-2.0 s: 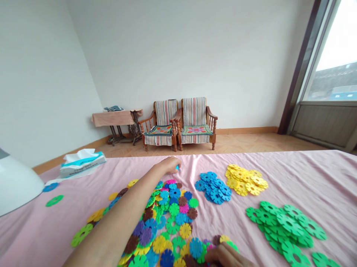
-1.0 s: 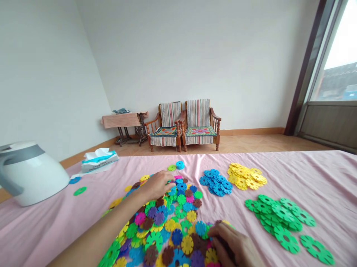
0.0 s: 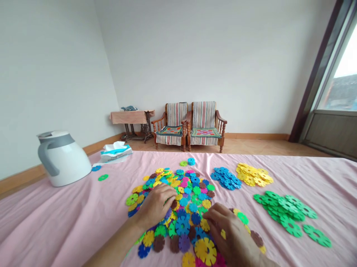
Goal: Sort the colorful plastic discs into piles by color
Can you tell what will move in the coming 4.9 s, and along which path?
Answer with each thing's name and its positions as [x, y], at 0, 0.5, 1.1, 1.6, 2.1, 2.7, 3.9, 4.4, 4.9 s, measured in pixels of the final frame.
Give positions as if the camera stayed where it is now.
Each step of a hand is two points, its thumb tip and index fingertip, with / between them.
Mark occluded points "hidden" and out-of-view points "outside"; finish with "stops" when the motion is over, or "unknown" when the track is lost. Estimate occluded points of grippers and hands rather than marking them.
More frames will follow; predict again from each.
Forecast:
blue plastic disc: [183, 226] [183, 226] [185, 227] [190, 228] [192, 230] [226, 182] [224, 193] hidden hidden
left hand: [176, 196]/[180, 198] [169, 191]/[174, 193] [174, 196]/[182, 195] [175, 196]/[182, 197] [174, 197]/[182, 197] [176, 198]/[182, 197] [176, 198]/[182, 197] [177, 198]/[182, 195] [182, 204]/[187, 200]
right hand: [209, 220]/[203, 226] [200, 223]/[193, 216] [188, 243]/[176, 230] [188, 245]/[185, 234] [197, 244]/[188, 234] [229, 181]/[230, 184] [224, 191]/[225, 192] [217, 197]/[213, 199] [204, 217]/[194, 209]

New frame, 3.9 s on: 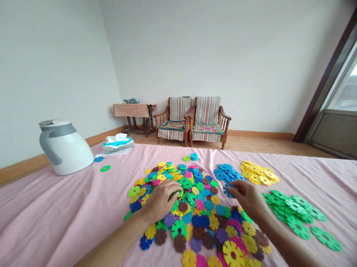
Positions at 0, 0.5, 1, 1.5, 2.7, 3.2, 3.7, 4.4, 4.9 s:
green plastic disc: [191, 199] [191, 199] [191, 199] [199, 200] [277, 196] hidden hidden hidden hidden
blue plastic disc: hidden hidden hidden hidden hidden [188, 192] [223, 174] hidden hidden
green plastic disc: hidden hidden hidden hidden hidden hidden [192, 185] [187, 184] [210, 179]
left hand: [178, 192]/[185, 191] [179, 192]/[184, 189] [185, 199]/[190, 195] [179, 193]/[185, 193] [176, 189]/[182, 185] [182, 193]/[185, 192] [180, 189]/[184, 189] [174, 186]/[180, 186] [176, 186]/[180, 186]
right hand: [228, 188]/[229, 188] [221, 194]/[217, 195] [208, 213]/[197, 204] [207, 208]/[202, 207] [273, 187]/[272, 187] [196, 198]/[191, 193] [227, 174]/[227, 178] [190, 189]/[182, 181] [214, 178]/[209, 177]

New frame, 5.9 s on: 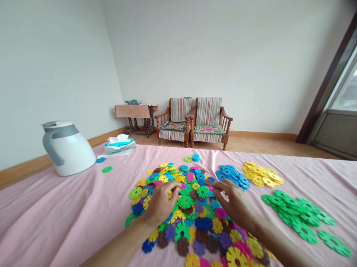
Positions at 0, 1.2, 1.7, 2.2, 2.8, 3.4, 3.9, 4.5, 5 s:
green plastic disc: [203, 192] [260, 188] hidden hidden hidden hidden hidden hidden hidden
green plastic disc: [186, 202] [186, 202] [186, 202] [186, 201] [189, 196] [237, 197] [272, 200] hidden hidden
left hand: [178, 188]/[183, 189] [181, 191]/[185, 192] [182, 192]/[187, 193] [186, 210]/[191, 201] [187, 193]/[189, 197] [190, 200]/[192, 201] [190, 208]/[193, 200] [189, 213]/[190, 203] [187, 215]/[188, 202]
right hand: [217, 190]/[211, 189] [260, 183]/[256, 185] [305, 190]/[299, 194] [246, 194]/[243, 195] [227, 203]/[221, 202] [241, 195]/[244, 202] [256, 195]/[255, 194] [225, 204]/[221, 205] [224, 204]/[221, 207]

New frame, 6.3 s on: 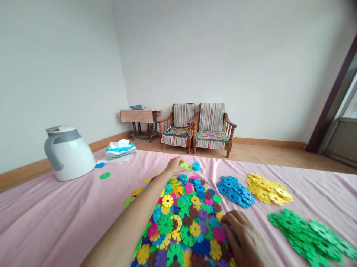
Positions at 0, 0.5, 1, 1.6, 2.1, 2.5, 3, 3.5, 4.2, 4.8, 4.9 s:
lime green plastic disc: [130, 204] [130, 204] [130, 204] [130, 204] [130, 204] [130, 204] [144, 192] [185, 162] [188, 166] stops
right hand: [225, 224]/[221, 229] [224, 224]/[221, 228] [224, 224]/[220, 227] [224, 225]/[221, 228] [224, 226]/[220, 229] [224, 226]/[221, 229] [224, 227]/[221, 229] [224, 225]/[221, 229] [224, 225]/[221, 228] [226, 221]/[222, 227] [233, 216]/[227, 219]

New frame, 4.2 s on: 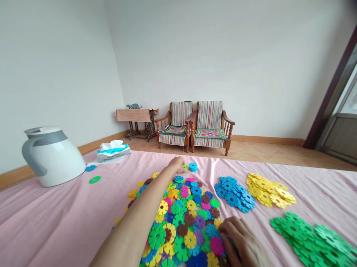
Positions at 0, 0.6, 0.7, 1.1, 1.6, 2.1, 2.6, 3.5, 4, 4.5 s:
left hand: [187, 167]/[186, 164] [183, 172]/[183, 171] [190, 186]/[192, 186] outside outside/[240, 262] [169, 181]/[164, 171] [170, 184]/[167, 179] [189, 213]/[196, 205] [168, 229]/[173, 219] [185, 225]/[189, 231]
right hand: [223, 234]/[220, 238] [224, 232]/[220, 238] [233, 226]/[226, 229] [274, 211]/[263, 217] [256, 216]/[252, 225] [252, 218]/[249, 228] [248, 219]/[247, 232] [246, 219]/[246, 234] [244, 220]/[246, 237] [227, 237]/[220, 235]

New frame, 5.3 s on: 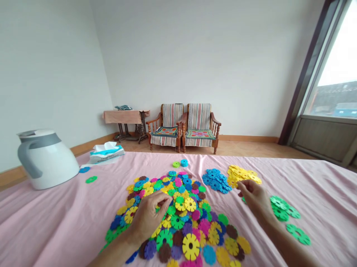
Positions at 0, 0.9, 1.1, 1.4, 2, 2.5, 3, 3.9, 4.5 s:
yellow plastic disc: [190, 204] [190, 204] [189, 205] [188, 203] [248, 180] hidden hidden hidden hidden
yellow plastic disc: hidden hidden hidden [180, 205] [180, 205] [180, 205] [183, 208] [248, 181] hidden
left hand: [171, 199]/[172, 206] [167, 199]/[169, 204] [167, 199]/[169, 205] [168, 199]/[170, 206] [168, 199]/[169, 206] [168, 198]/[169, 205] [157, 190]/[159, 194] [152, 187]/[153, 191] [150, 187]/[151, 191]
right hand: [237, 182]/[237, 188] [210, 189]/[209, 192] [192, 208]/[187, 200] [192, 204]/[188, 209] [251, 178]/[249, 176] [198, 200]/[192, 196] [189, 212]/[185, 217] [253, 179]/[249, 179] [200, 247]/[185, 237]

